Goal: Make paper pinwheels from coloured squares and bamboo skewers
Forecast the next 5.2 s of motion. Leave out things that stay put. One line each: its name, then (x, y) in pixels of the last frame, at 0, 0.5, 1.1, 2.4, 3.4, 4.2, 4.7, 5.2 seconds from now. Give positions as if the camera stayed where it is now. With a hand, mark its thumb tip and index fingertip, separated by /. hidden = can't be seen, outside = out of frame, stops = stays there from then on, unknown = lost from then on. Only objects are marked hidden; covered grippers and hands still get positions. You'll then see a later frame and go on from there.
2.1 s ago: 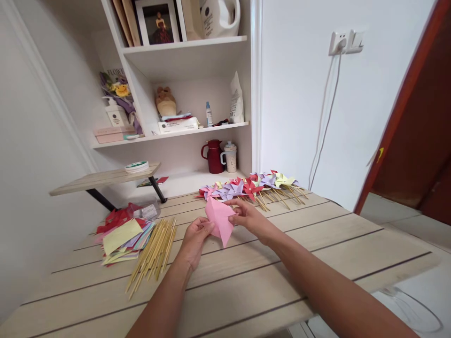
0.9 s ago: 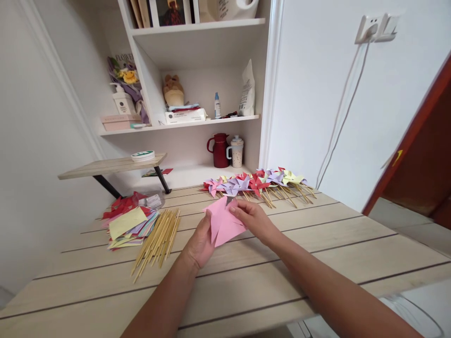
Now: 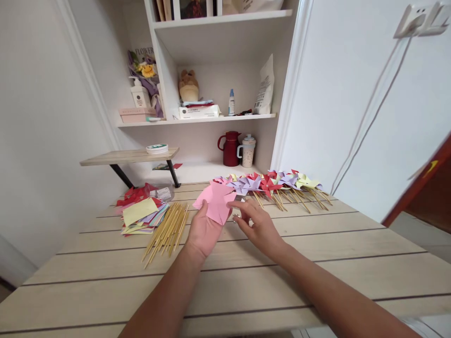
pink paper square with slits: (218, 201) (221, 203) (221, 203) (227, 204) (228, 204) (227, 205) (227, 205) (236, 213)
left hand: (207, 199)/(217, 192) (211, 199)/(222, 192) (212, 198)/(221, 192) (222, 203)/(231, 195) (224, 202)/(233, 194) (234, 210)/(230, 191) (236, 213)/(233, 201) (237, 219)/(229, 194)
right hand: (238, 216)/(228, 206) (238, 215)/(234, 214) (240, 212)/(233, 202) (242, 212)/(233, 209) (239, 210)/(239, 213) (238, 212)/(240, 218) (237, 213)/(239, 216) (237, 215)/(237, 197)

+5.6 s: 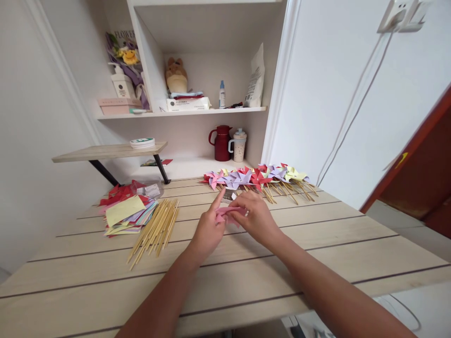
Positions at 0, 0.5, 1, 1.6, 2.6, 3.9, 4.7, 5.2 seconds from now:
pink paper square with slits: (225, 212) (234, 196) (233, 199) (231, 201) (227, 204) (229, 201) (228, 206) (226, 204)
left hand: (232, 217)/(225, 190) (223, 201)/(226, 194) (217, 200)/(233, 196) (224, 201)/(233, 203) (224, 203)/(219, 224) (220, 205)/(218, 225) (227, 205)/(225, 208) (222, 202)/(219, 211)
right hand: (231, 210)/(230, 213) (238, 196)/(237, 195) (237, 197)/(236, 196) (233, 200)/(235, 200) (232, 200)/(229, 211) (231, 206)/(233, 215) (229, 208)/(231, 216) (223, 217)/(227, 216)

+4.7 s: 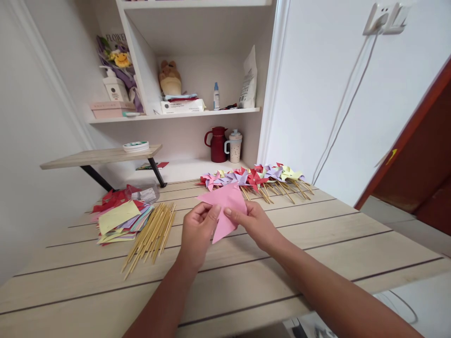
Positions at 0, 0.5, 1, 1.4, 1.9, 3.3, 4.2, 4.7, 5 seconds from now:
pink paper square with slits: (224, 208) (221, 207) (223, 210) (220, 208) (225, 206) (209, 199) (211, 199) (218, 204) (223, 206)
left hand: (223, 208)/(220, 211) (217, 204)/(215, 214) (220, 207)/(216, 219) (217, 204)/(211, 221) (214, 203)/(220, 204) (205, 199)/(208, 201) (209, 200)/(211, 203) (220, 207)/(219, 217) (226, 210)/(221, 224)
right hand: (225, 211)/(228, 219) (220, 220)/(223, 218) (224, 212)/(224, 211) (223, 213)/(222, 212) (230, 203)/(229, 208) (216, 228)/(208, 210) (225, 214)/(223, 216) (218, 226)/(216, 230) (215, 234)/(218, 237)

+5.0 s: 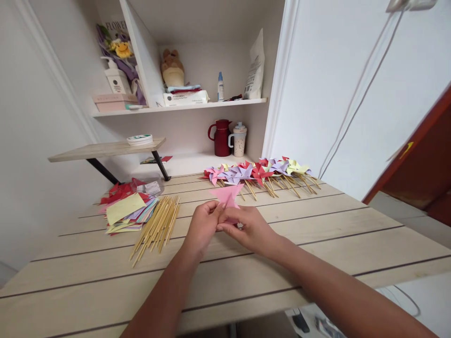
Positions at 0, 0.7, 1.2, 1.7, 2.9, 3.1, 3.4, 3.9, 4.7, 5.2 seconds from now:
pink paper square with slits: (227, 199) (242, 246) (254, 249) (262, 252) (218, 209) (217, 207) (222, 207) (219, 216) (214, 208) (215, 207)
left hand: (230, 203)/(225, 216) (237, 232)/(244, 240) (246, 236)/(250, 235) (238, 222)/(239, 220) (208, 217)/(213, 217) (207, 215)/(210, 213) (193, 206)/(209, 206) (215, 216)/(216, 218) (210, 211)/(211, 214) (211, 212)/(210, 211)
right hand: (219, 226)/(222, 229) (226, 212)/(221, 210) (252, 185)/(248, 180) (260, 175)/(256, 176) (222, 204)/(221, 195) (219, 202)/(219, 201) (224, 201)/(224, 201) (220, 209)/(222, 209) (217, 211)/(219, 213) (216, 211)/(218, 213)

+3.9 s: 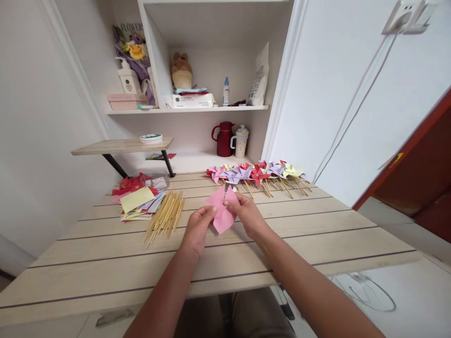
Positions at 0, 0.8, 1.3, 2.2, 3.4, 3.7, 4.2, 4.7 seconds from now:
pink paper square with slits: (222, 208) (218, 202) (219, 201) (206, 202) (210, 203) stops
left hand: (218, 209)/(219, 211) (214, 205)/(215, 207) (215, 205)/(214, 204) (204, 203)/(203, 205) (209, 211)/(208, 211) (209, 211)/(209, 209) (207, 208)/(206, 207) (206, 208)/(207, 208)
right hand: (223, 203)/(225, 204) (220, 204)/(222, 207) (220, 205)/(221, 207) (210, 223)/(209, 214) (215, 216)/(214, 217) (216, 214)/(217, 218) (221, 213)/(218, 217) (214, 220)/(213, 219)

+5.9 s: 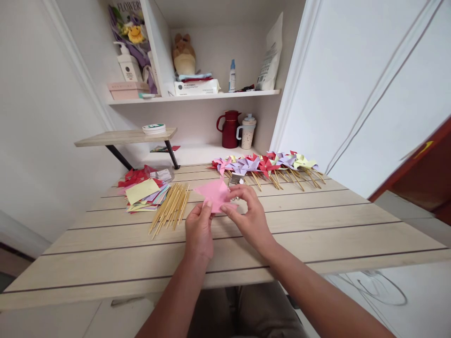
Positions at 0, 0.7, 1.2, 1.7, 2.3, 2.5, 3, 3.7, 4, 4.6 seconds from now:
pink paper square with slits: (214, 195) (228, 187) (232, 162) (230, 171) (229, 178) (229, 180) (227, 185) (218, 183) (215, 183) (211, 182)
left hand: (212, 200)/(213, 204) (201, 194)/(213, 196) (192, 167)/(201, 170) (225, 171)/(227, 174) (225, 181)/(228, 184) (227, 184)/(228, 188) (224, 184)/(222, 192) (217, 183)/(217, 189) (215, 184)/(215, 190) (210, 183)/(211, 189)
right hand: (223, 206)/(229, 198) (228, 193)/(227, 193) (232, 166)/(233, 168) (230, 176)/(231, 177) (230, 182)/(230, 184) (230, 185)/(231, 186) (229, 182)/(229, 187) (231, 179)/(238, 179) (226, 184)/(229, 188) (230, 185)/(230, 182)

